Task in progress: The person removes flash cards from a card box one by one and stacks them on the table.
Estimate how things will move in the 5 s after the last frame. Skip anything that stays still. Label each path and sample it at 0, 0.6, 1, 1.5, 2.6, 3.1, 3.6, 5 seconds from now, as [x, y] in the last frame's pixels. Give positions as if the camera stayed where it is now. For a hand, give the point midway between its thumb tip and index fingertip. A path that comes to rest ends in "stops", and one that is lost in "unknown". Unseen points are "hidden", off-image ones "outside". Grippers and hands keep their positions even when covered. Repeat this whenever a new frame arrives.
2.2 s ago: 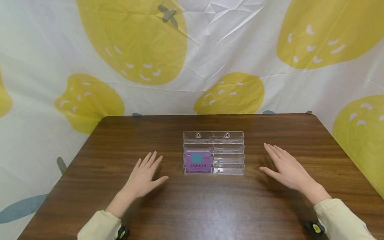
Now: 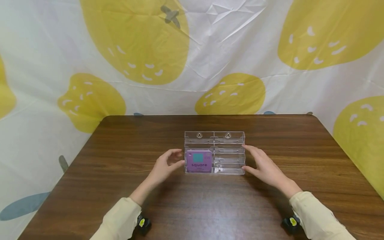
purple square flash card: [199, 161] [199, 161] [199, 161] [198, 162] [198, 161] [197, 161] [196, 159] [191, 165]

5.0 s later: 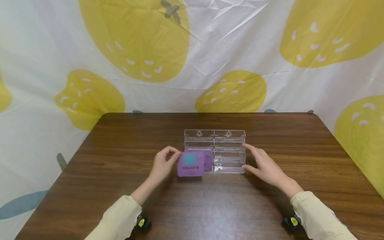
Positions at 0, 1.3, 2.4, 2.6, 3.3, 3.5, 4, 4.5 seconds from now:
purple square flash card: [191, 164] [172, 191] [169, 199] stops
left hand: [183, 152] [167, 173] [166, 181] [166, 181] [164, 180] [165, 179] [175, 170] [183, 163]

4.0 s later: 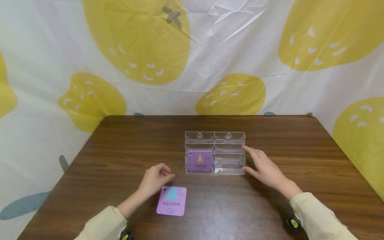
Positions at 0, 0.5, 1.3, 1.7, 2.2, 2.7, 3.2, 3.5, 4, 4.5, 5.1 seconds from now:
left hand: [176, 172] [184, 165] [192, 152] [194, 151] [195, 152] [195, 152] [195, 152] [194, 151] [193, 148] [193, 148] [193, 145]

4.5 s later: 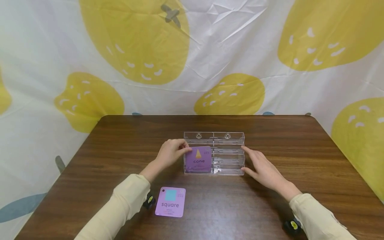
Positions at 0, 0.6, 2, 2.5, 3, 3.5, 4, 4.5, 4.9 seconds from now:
purple cone flash card: [199, 158] [197, 158] [190, 154] [187, 167] [179, 181] [173, 193] [172, 199] stops
left hand: [192, 148] [192, 145] [182, 144] [178, 154] [173, 164] [168, 175] [169, 180] stops

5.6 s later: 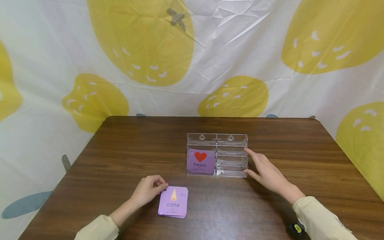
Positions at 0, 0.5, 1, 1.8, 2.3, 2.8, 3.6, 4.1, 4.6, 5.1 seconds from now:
left hand: [171, 182] [170, 183] [170, 183] [172, 168] [179, 159] [186, 152] [192, 151] stops

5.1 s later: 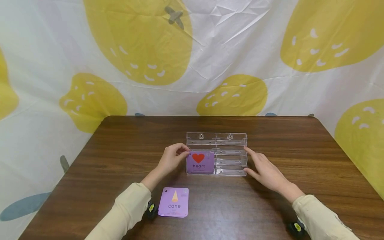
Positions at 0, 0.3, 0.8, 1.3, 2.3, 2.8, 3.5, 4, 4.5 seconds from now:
purple heart flash card: [199, 163] [199, 161] [200, 157] [199, 154] [185, 188] [179, 196] [174, 198] stops
left hand: [191, 150] [191, 149] [191, 146] [189, 144] [177, 173] [172, 180] [168, 181] stops

